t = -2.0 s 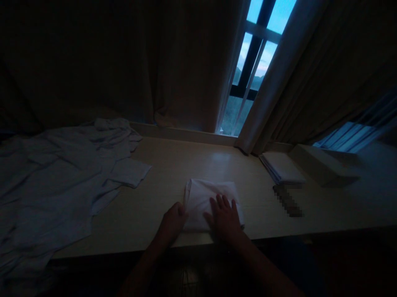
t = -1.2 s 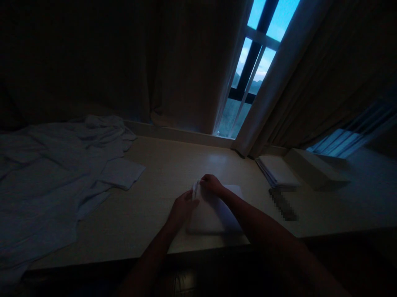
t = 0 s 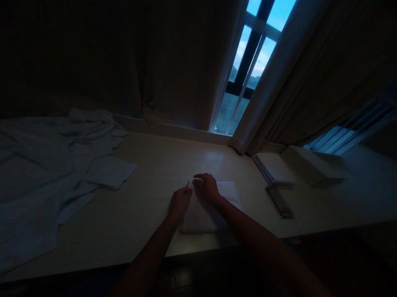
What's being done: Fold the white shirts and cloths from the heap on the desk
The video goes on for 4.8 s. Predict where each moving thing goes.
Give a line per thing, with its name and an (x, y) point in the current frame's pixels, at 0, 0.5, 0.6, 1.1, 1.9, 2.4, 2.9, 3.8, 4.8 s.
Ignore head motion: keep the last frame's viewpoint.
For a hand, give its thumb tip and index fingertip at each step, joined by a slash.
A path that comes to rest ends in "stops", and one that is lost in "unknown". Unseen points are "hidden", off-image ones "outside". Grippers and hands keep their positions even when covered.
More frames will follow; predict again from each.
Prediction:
folded white shirt: (210, 206) (211, 205) (212, 205) (215, 203) stops
left hand: (192, 190)/(193, 196) (189, 188)/(187, 187) (190, 189)/(187, 187) (204, 214)/(208, 201) (199, 213)/(206, 209) (196, 213)/(204, 209) (200, 216)/(205, 208) (212, 204)/(204, 187) (212, 206)/(203, 190)
right hand: (196, 180)/(195, 177) (202, 206)/(203, 193) (202, 206)/(203, 192) (204, 207)/(204, 191) (270, 199)/(276, 198) (264, 196)/(267, 194) (219, 199)/(224, 186) (218, 201)/(222, 187) (245, 226)/(244, 210)

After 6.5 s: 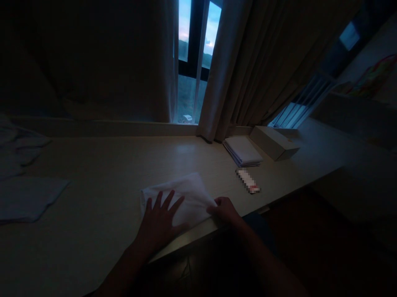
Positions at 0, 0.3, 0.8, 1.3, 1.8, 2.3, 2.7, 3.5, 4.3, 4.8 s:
right hand: (209, 211)/(210, 208) (210, 213)/(215, 216) (208, 205)/(212, 210) (203, 196)/(207, 202) (200, 186)/(204, 192) (198, 179)/(202, 185) (193, 179)/(199, 171) (181, 196)/(190, 181) (189, 184)/(191, 175) (190, 186)/(190, 177)

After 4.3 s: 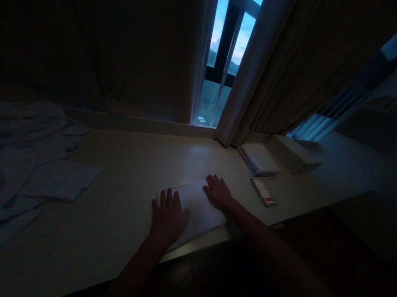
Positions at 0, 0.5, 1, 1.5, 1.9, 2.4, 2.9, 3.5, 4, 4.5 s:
folded white shirt: (191, 211) (192, 210) (190, 213) (192, 211) (187, 228) (188, 227) (187, 218) (188, 220) (191, 220) (187, 224)
left hand: (187, 209)/(177, 193) (219, 200)/(210, 183) (178, 210)/(163, 193) (171, 207)/(161, 197) (166, 197)/(164, 193) (164, 196)/(166, 196) (188, 217)/(179, 198) (186, 225)/(174, 207) (182, 229)/(181, 207) (186, 226)/(174, 206)
right hand: (206, 187)/(208, 178) (206, 189)/(206, 179) (205, 188)/(207, 179) (213, 196)/(221, 193) (201, 204)/(202, 199) (183, 200)/(182, 188) (192, 189)/(196, 179) (210, 200)/(215, 207) (156, 229)/(157, 208) (193, 192)/(194, 180)

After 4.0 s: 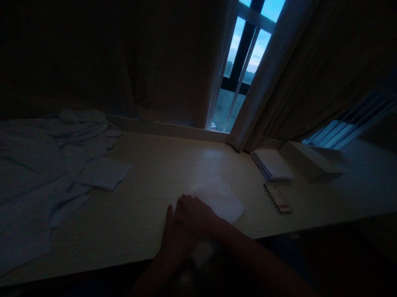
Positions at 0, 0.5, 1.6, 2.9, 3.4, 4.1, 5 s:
left hand: (198, 223)/(197, 203) (202, 221)/(191, 202) (191, 202)/(185, 187) (190, 236)/(209, 226) (182, 241)/(203, 225) (185, 186)/(186, 183) (203, 218)/(199, 196)
right hand: (177, 220)/(177, 202) (208, 190)/(209, 180) (220, 191)/(225, 183) (211, 225)/(214, 204) unknown

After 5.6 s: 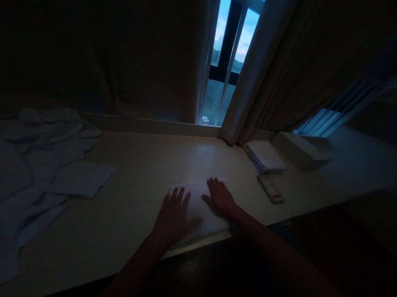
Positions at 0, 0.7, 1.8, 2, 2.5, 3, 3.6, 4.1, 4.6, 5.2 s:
folded white shirt: (198, 210) (200, 210) (199, 181) (200, 197) (203, 198) (204, 196) (207, 195) (205, 199) (210, 200) (210, 201)
right hand: (204, 196)/(208, 182) (214, 193)/(217, 181) (225, 188)/(224, 187) (228, 213)/(225, 207) (217, 203)/(219, 189) (221, 204)/(220, 190) (224, 204)/(224, 190) (230, 201)/(230, 190) (237, 207)/(239, 197) (228, 217)/(225, 202)

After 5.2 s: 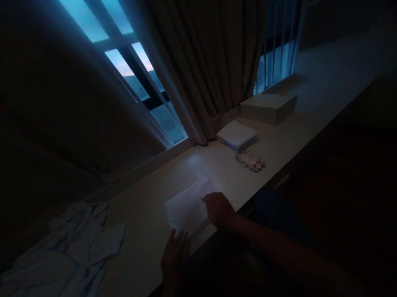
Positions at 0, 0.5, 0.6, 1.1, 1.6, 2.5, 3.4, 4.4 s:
folded white shirt: (192, 208) (192, 211) (193, 211) (196, 215) (211, 205) (207, 204) (207, 203) (209, 200)
left hand: (188, 244)/(191, 234) (184, 240)/(186, 229) (185, 222)/(183, 211) (186, 216)/(177, 208) (222, 227)/(208, 217) (211, 234)/(210, 229) (206, 226)/(216, 229) (206, 224)/(204, 216)
right hand: (209, 211)/(202, 201) (209, 223)/(206, 205) (209, 223)/(205, 205) (207, 221)/(206, 205) (195, 205)/(193, 194) (200, 203)/(191, 192) (198, 209)/(191, 201) (236, 197)/(241, 198)

